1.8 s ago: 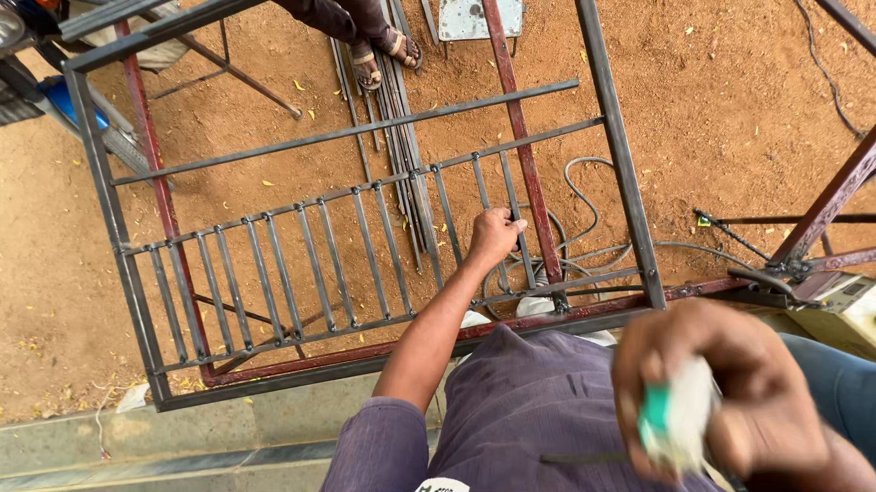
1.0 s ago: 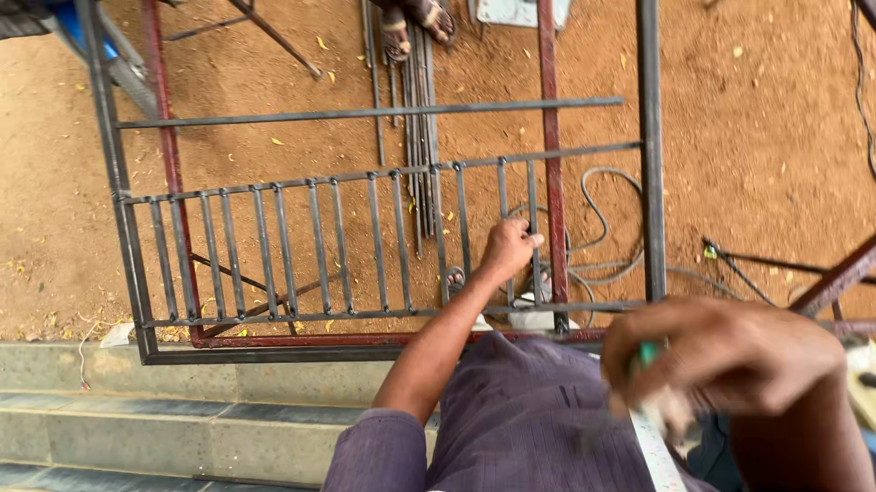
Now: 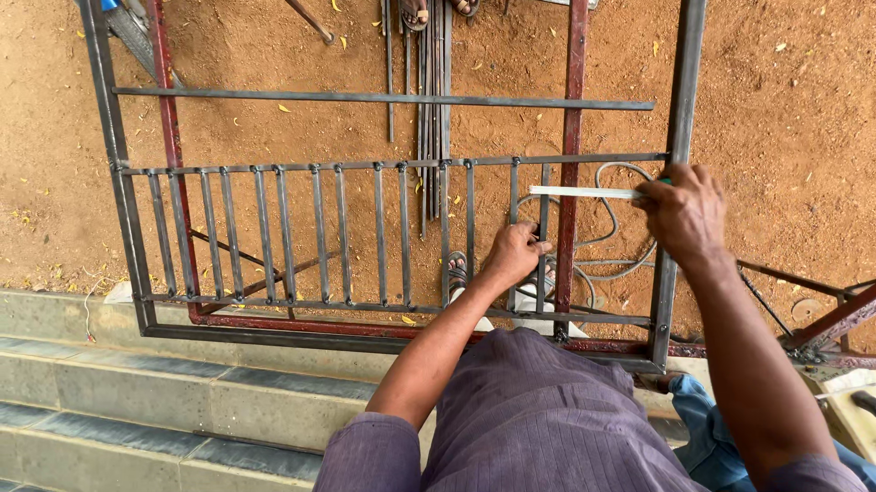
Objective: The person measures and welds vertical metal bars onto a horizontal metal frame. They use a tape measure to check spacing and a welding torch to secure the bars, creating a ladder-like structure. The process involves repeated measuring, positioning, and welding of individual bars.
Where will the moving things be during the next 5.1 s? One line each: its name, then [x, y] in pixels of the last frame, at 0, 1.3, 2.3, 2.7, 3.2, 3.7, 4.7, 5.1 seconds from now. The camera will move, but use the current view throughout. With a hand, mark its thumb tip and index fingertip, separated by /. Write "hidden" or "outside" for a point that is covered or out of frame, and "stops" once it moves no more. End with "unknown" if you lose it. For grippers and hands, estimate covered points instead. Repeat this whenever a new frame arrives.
white and green tape measure: [658, 190] [633, 188] stops
right hand: [637, 199]/[640, 193] [623, 196]/[621, 191] [623, 193]/[622, 189] [624, 192]/[621, 188] [622, 195]/[621, 189] [623, 194]/[622, 189] [625, 193]/[622, 190] [619, 185]/[617, 175]

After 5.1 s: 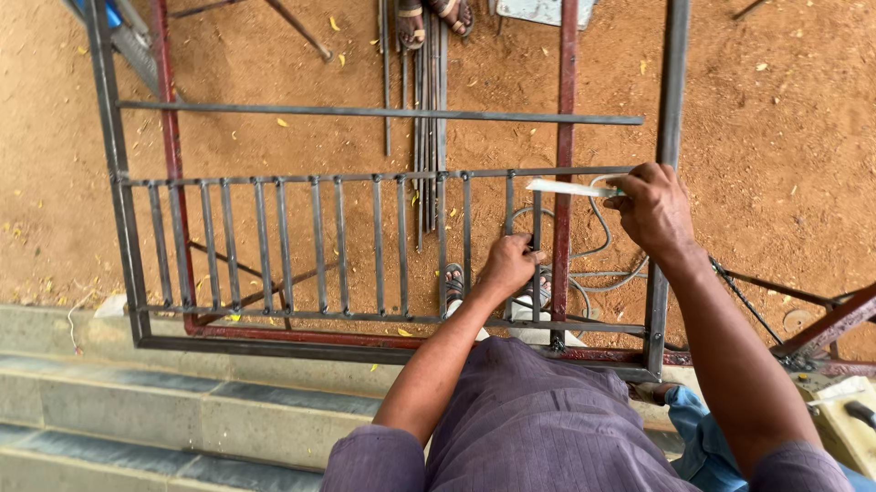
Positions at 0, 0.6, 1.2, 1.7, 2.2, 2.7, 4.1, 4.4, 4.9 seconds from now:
white and green tape measure: [623, 194] [463, 201] [454, 207] stops
welding electrode holder: hidden [765, 380] [765, 380] [765, 380] [765, 380] [765, 380] [765, 380] [765, 380] [758, 399]
left hand: [537, 253]/[529, 236] [538, 247]/[534, 242] [535, 254]/[531, 241] [539, 253]/[529, 236] [544, 252]/[532, 235] [545, 252]/[532, 236] [543, 254]/[535, 251] stops
right hand: [612, 192]/[610, 183] [455, 216]/[452, 195] [529, 154]/[520, 148] [540, 171]/[535, 162] [539, 170]/[534, 164] [539, 169]/[533, 164] [635, 231]/[636, 220] [681, 383]/[691, 382] [769, 392]/[777, 390]

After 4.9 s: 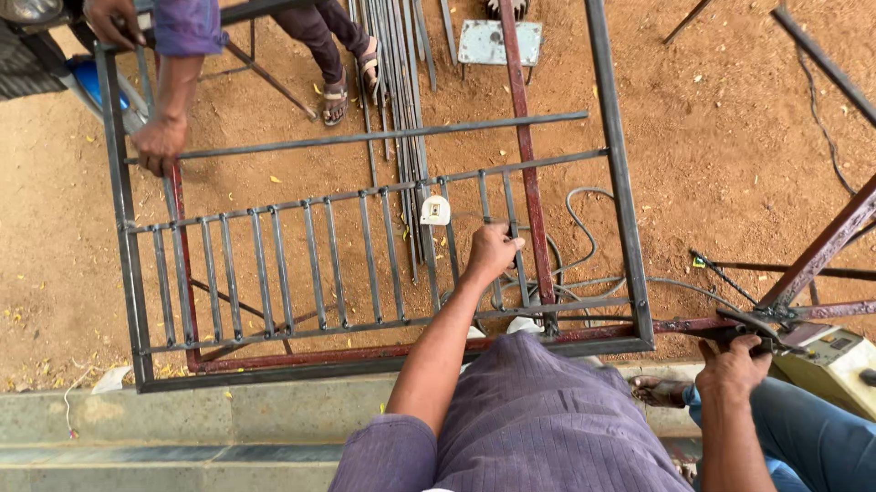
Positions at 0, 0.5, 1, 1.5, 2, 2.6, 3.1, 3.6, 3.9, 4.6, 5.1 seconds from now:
welding electrode holder: [746, 332] [746, 295] [586, 186] [537, 189] [533, 187] [534, 186] [533, 187] [528, 184] stops
left hand: [522, 238]/[515, 237] [518, 233]/[509, 229] [516, 234]/[509, 236] [521, 230]/[508, 220] [521, 231]/[509, 222] [523, 228]/[509, 221] [524, 229]/[510, 222] [521, 227]/[513, 221] [523, 228]/[513, 234] [523, 229]/[511, 226] [522, 230]/[515, 228]
right hand: [755, 325]/[763, 325] [793, 284]/[755, 283] [580, 188]/[588, 180] [529, 221]/[551, 166] [526, 223]/[548, 168] [527, 222]/[549, 168] [526, 221]/[548, 168] [520, 221]/[539, 178] [523, 220]/[544, 162] [526, 226]/[547, 173] [522, 227]/[545, 174]

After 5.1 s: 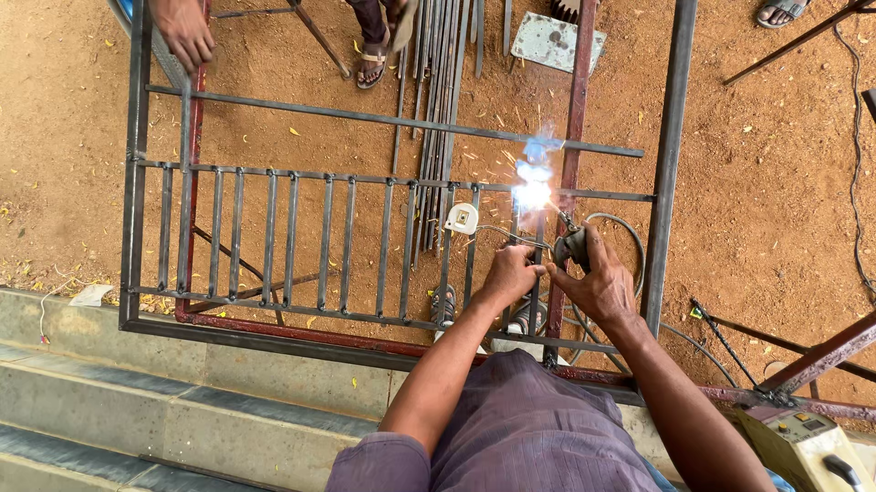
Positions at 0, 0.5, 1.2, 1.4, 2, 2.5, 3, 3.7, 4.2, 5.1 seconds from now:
white and green tape measure: [463, 219] [463, 219] [463, 219] [463, 219] [463, 219] [463, 219] [463, 219] [540, 274] [579, 347] [615, 331]
welding electrode holder: [574, 247] [588, 251] [736, 352] [762, 400] [733, 437] [742, 433] stops
short grey metal bar: [537, 264] [538, 265] [535, 265] [540, 259] [542, 258] [538, 262] [540, 262] [557, 273] stops
left hand: [547, 269]/[540, 264] [547, 267]/[538, 265] [545, 269]/[532, 254] [548, 264]/[537, 265] [546, 265]/[538, 257] [543, 268]/[538, 267] [542, 269]/[535, 246] [537, 284]/[539, 257] [562, 345]/[555, 335] [565, 283]/[546, 243]
right hand: [550, 272]/[589, 223] [558, 270]/[601, 220] [681, 346]/[752, 338] [704, 374]/[772, 395] [697, 395]/[758, 439] [705, 371]/[749, 429] [676, 397]/[718, 429] [607, 354]/[642, 329] [564, 356]/[579, 333] [618, 335]/[607, 326]

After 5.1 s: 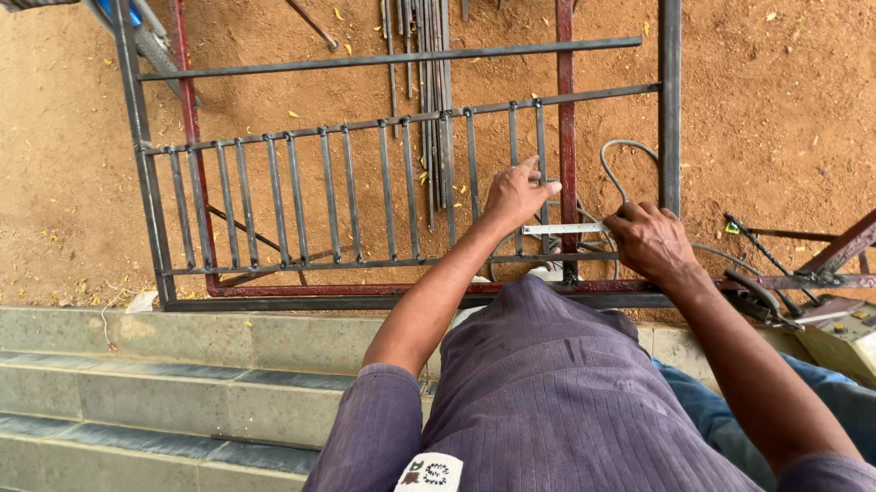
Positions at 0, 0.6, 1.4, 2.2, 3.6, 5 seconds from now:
white and green tape measure: [615, 224] [614, 223] [619, 220] [606, 107] [618, 228] [601, 245]
left hand: [557, 188]/[533, 154] [553, 194]/[533, 188] [548, 193]/[530, 187] [547, 187]/[532, 178] [556, 192]/[537, 176] [546, 190]/[538, 185]
right hand: [618, 228]/[607, 224] [616, 224]/[607, 223] [614, 225]/[610, 223] [601, 109]/[593, 108] [618, 231]/[607, 226] [612, 245]/[597, 225]

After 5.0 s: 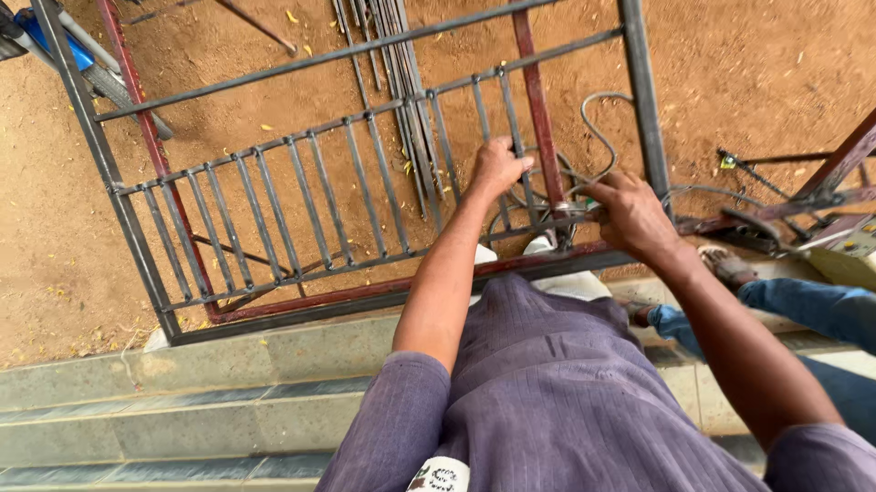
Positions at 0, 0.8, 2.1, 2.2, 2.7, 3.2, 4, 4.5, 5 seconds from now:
white and green tape measure: [591, 209] [468, 248] [458, 242] stops
welding electrode holder: [750, 230] [750, 230] [750, 230] [750, 230] [743, 231] [742, 260] [551, 301] [545, 303] [540, 303]
right hand: [601, 208]/[582, 189] [469, 247]/[464, 230] [535, 250]/[533, 225] [547, 246]/[550, 236] [741, 242]/[755, 237] [739, 263]/[768, 255] [513, 300]/[566, 273] [509, 301]/[561, 269] [506, 302]/[555, 270]

